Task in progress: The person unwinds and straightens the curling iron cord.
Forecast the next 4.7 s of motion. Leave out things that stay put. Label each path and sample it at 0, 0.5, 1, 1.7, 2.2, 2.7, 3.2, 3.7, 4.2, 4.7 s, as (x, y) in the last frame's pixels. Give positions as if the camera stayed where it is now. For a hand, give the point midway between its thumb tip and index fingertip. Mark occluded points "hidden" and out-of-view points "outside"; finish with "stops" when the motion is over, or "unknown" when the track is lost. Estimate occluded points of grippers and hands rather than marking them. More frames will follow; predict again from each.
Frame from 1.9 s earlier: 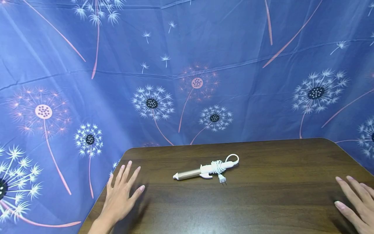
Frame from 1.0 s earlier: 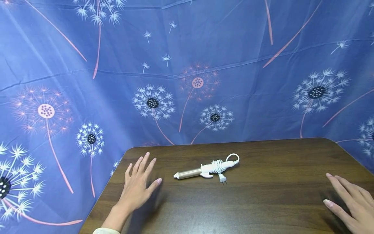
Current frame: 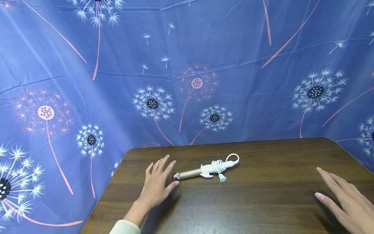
left hand: (180, 173) (185, 174) (188, 174) (191, 174) (193, 174) (195, 176) (194, 177) (195, 175) (196, 175) (194, 178)
right hand: (323, 182) (317, 181) (310, 181) (301, 179) (295, 179) (289, 180) (289, 182) (284, 183) (280, 183) (280, 184)

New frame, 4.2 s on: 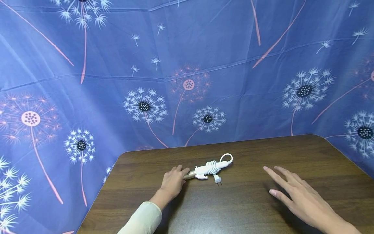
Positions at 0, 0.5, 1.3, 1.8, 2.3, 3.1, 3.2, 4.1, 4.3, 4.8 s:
white curling iron with cord: (202, 170) (202, 171) (203, 174) (203, 173) (204, 172) (208, 170) (209, 171) (213, 173) (213, 173) (216, 173)
left hand: (190, 178) (188, 180) (189, 182) (188, 180) (189, 177) (193, 176) (194, 176) (198, 178) (199, 178) (202, 178)
right hand: (273, 182) (273, 183) (271, 181) (268, 178) (267, 174) (261, 168) (260, 168) (246, 167) (243, 168) (240, 164)

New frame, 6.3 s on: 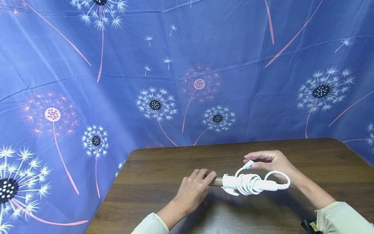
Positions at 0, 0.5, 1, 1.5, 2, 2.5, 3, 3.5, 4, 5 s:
white curling iron with cord: (233, 183) (228, 178) (223, 173) (219, 170) (213, 162) (210, 159) (210, 166) (209, 166) (208, 167) (195, 157)
left hand: (216, 183) (211, 180) (206, 178) (201, 176) (198, 174) (197, 171) (196, 174) (193, 174) (190, 171) (181, 168)
right hand: (253, 162) (255, 156) (257, 154) (257, 159) (262, 163) (270, 159) (282, 150) (287, 146) (293, 143) (319, 157)

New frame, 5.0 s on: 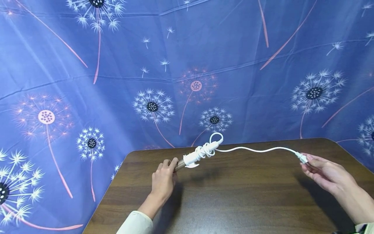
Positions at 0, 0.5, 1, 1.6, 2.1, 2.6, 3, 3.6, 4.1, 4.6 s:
white curling iron with cord: (192, 158) (197, 159) (201, 159) (200, 158) (199, 157) (199, 158) (199, 158) (201, 159) stops
left hand: (178, 169) (183, 170) (185, 169) (184, 168) (184, 168) (184, 167) (185, 167) stops
right hand: (313, 157) (313, 170) unknown

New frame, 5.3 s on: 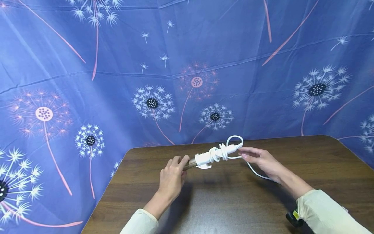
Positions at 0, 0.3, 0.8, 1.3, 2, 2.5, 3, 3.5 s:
white curling iron with cord: (204, 159) (204, 158) (204, 159) (205, 160) (207, 164) (208, 166) (202, 162) (201, 166)
right hand: (245, 154) (241, 159) (239, 165) (242, 165) (253, 151) (262, 145) (275, 144) (288, 138)

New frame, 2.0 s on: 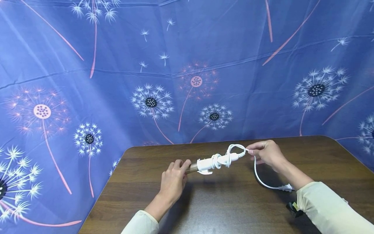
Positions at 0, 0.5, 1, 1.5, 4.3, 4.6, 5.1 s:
white curling iron with cord: (206, 164) (207, 166) (201, 161) (201, 166) (193, 160) stops
left hand: (191, 171) (191, 172) (186, 171) (184, 172) (176, 168) (177, 168) (179, 169)
right hand: (253, 151) (261, 146) (274, 145) (287, 138) unknown

